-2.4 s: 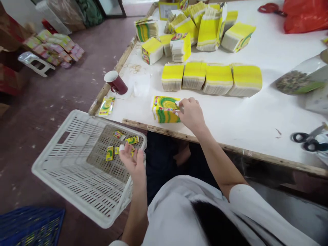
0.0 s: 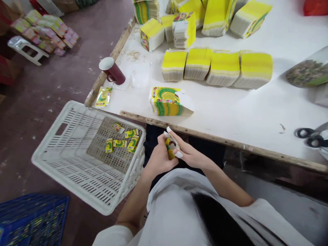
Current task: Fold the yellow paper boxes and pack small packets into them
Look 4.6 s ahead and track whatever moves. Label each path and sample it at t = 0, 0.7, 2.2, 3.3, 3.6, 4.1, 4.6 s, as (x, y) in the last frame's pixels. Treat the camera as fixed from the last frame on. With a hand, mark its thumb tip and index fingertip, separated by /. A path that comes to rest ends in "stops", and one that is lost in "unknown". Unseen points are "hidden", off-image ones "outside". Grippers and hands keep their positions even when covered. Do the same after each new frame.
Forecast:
yellow and green paper box: (171, 146) (169, 144) hidden (119, 154) stops
yellow and green paper box: (166, 95) (166, 95) (167, 94) (146, 144) (158, 142) (171, 142) (172, 146)
left hand: (175, 156)/(169, 137) (177, 153)/(169, 134) (128, 143)/(103, 143) (136, 148)/(154, 139) (146, 142)/(150, 137) (176, 153)/(165, 134) (175, 155)/(170, 141)
right hand: (173, 149)/(164, 131) (171, 150)/(163, 134) (174, 103)/(178, 99) (157, 162)/(163, 150) (172, 141)/(170, 141) (175, 136)/(176, 119) (170, 147)/(160, 136)

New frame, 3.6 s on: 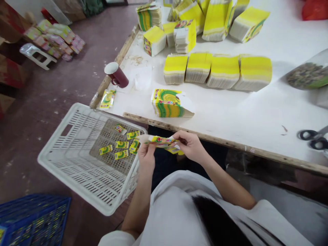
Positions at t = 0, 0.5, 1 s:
yellow and green paper box: (160, 142) (172, 142) (173, 145)
left hand: (148, 141)/(152, 137) (177, 153)/(167, 135) (176, 155)/(172, 141)
right hand: (173, 141)/(172, 141) (176, 136)/(178, 120) (171, 146)/(162, 136)

